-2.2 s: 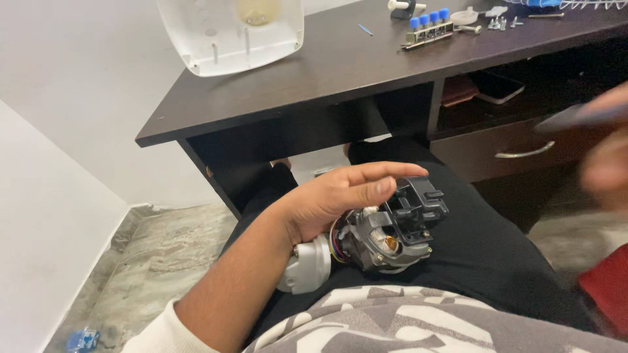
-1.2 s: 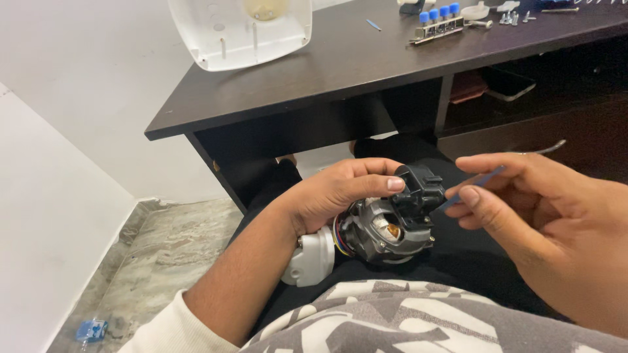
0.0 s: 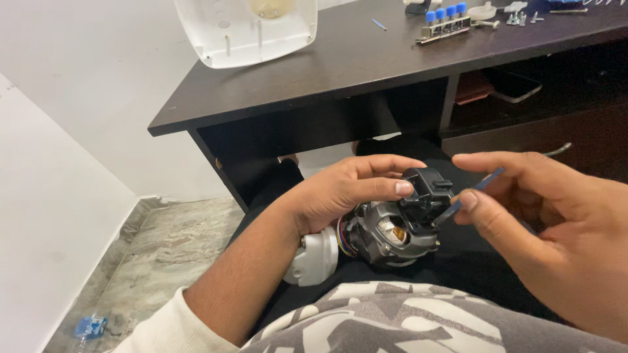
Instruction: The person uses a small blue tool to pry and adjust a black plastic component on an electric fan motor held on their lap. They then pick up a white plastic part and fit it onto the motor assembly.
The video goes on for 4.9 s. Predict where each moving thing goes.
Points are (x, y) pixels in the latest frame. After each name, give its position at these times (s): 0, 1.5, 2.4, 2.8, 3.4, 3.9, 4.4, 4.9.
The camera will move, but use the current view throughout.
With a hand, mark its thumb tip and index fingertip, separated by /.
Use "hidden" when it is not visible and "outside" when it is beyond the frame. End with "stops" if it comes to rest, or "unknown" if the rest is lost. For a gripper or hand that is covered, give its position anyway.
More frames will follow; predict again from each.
thin blue pry tool: (468, 196) (462, 193) (459, 214) (449, 212) (471, 201) (463, 193) stops
left hand: (409, 186)/(423, 172) (411, 191)/(424, 184) (411, 195)/(432, 169) (399, 197)/(426, 156) (402, 197)/(426, 166) (394, 200)/(426, 166) (394, 201)/(423, 148) (397, 201)/(428, 157)
right hand: (471, 204)/(468, 168) (462, 182)/(460, 172) (464, 223)/(460, 214) (447, 228)/(454, 219) (481, 203)/(473, 187) (472, 200)/(476, 148) (476, 207)/(476, 150) (471, 207)/(474, 150)

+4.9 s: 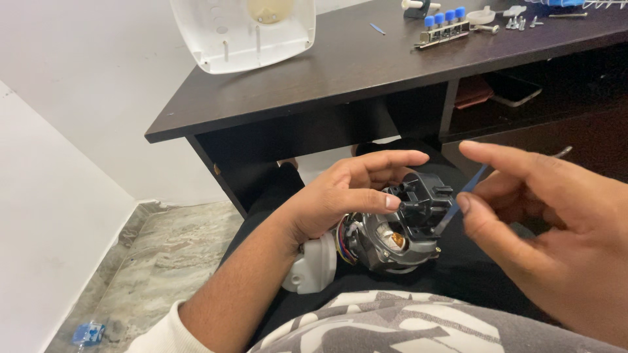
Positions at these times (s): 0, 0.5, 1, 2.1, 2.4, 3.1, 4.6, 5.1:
right hand: (468, 211)/(470, 154) (471, 206)/(476, 151) (486, 186)/(469, 164) (467, 201)/(459, 198) (457, 195)/(454, 190) (457, 220)/(463, 219) (467, 193)/(438, 161) (467, 192)/(462, 180)

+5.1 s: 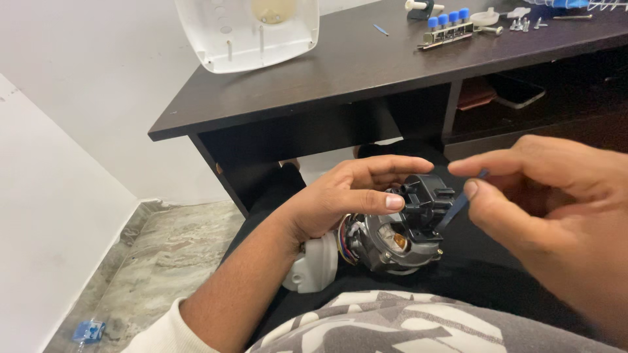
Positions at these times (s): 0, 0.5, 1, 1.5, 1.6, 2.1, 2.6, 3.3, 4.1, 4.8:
left hand: (401, 206)/(427, 172) (406, 206)/(424, 176) (405, 209)/(425, 178) (405, 209)/(425, 176) (403, 211)/(424, 176) (405, 211)/(425, 177) (405, 210)/(425, 176) (406, 214)/(425, 175) (403, 215)/(423, 173) (419, 198)/(434, 166)
right hand: (471, 194)/(466, 182) (480, 192)/(472, 187) (463, 203)/(465, 194) (461, 202)/(461, 195) (460, 192)/(459, 189) (460, 204)/(466, 192) (467, 220)/(465, 216) (443, 213)/(443, 191) (464, 209)/(463, 203) (466, 198)/(456, 215)

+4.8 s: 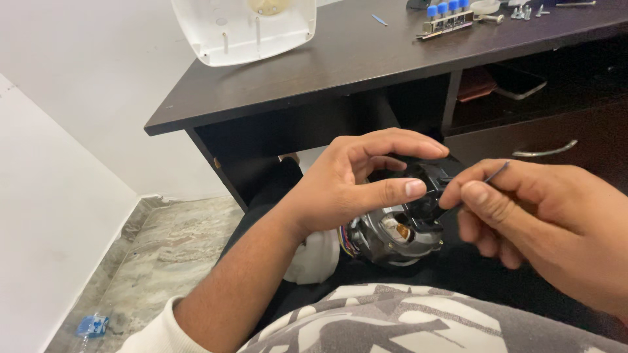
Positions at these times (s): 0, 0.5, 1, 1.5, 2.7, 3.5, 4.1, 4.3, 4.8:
fan motor with black gearbox: (394, 227) (396, 228) (382, 210) (393, 222) (392, 225) (387, 220) stops
thin blue pry tool: (471, 190) (472, 191) (475, 211) (472, 153) (584, 211) (474, 167) (448, 167) (445, 166) (440, 166)
left hand: (420, 188)/(435, 156) (431, 170)/(442, 147) (420, 154)/(407, 165) (400, 193)/(389, 162) (422, 215)/(422, 167) (410, 197)/(412, 178) (403, 186)/(417, 153) stops
right hand: (468, 189)/(457, 206) (457, 186)/(454, 157) (456, 218)/(441, 218) (490, 164)/(466, 155) (564, 225)/(564, 200) (474, 170)/(466, 154) (452, 165)/(467, 133) (447, 166)/(465, 130) (442, 169)/(455, 123)

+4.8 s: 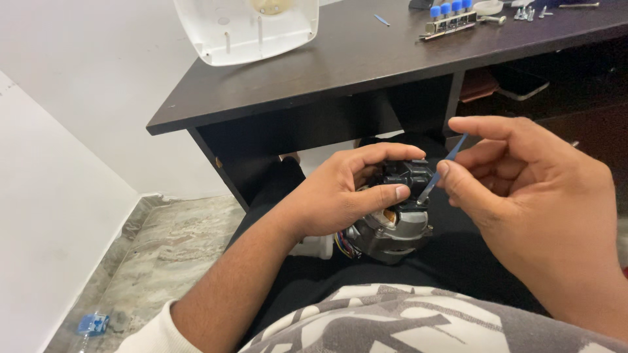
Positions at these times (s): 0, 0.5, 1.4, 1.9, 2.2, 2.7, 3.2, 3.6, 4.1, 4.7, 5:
left hand: (407, 191)/(419, 159) (408, 194)/(420, 160) (407, 190)/(419, 157) (407, 191)/(420, 160) (408, 189)/(422, 156) (407, 192)/(421, 159) (405, 191)/(419, 159) (406, 190)/(418, 159) (407, 192)/(418, 159) (411, 200)/(423, 164) (417, 202)/(424, 166)
right hand: (445, 170)/(457, 124) (452, 154)/(439, 128) (441, 151)/(448, 155) (440, 155)/(446, 160) (434, 154)/(425, 142) (435, 165)/(437, 156) (434, 166)/(434, 165) (431, 168)/(435, 169) (435, 172)/(442, 172) (441, 173)/(458, 183) (447, 175)/(468, 188)

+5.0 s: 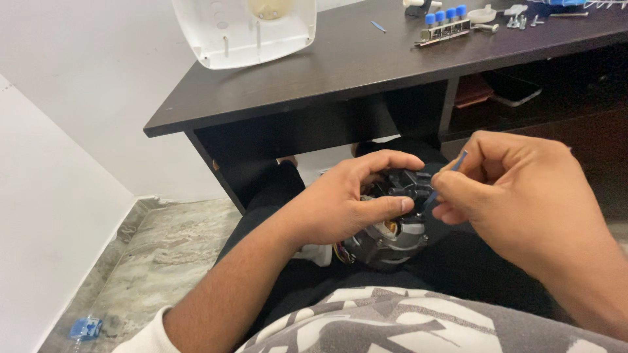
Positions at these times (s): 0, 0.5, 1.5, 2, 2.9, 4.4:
thin blue pry tool: (444, 179) (446, 176) (448, 181) (447, 183) (406, 39) (378, 63)
left hand: (412, 206)/(419, 170) (407, 202)/(411, 166) (401, 212)/(413, 167) (401, 218)/(415, 167) (399, 201)/(403, 162) (394, 201)/(398, 166)
right hand: (441, 179)/(462, 193) (440, 181)/(444, 182) (438, 196)/(442, 194) (436, 199)/(443, 201) (398, 41)/(394, 31) (532, 5)/(524, 9)

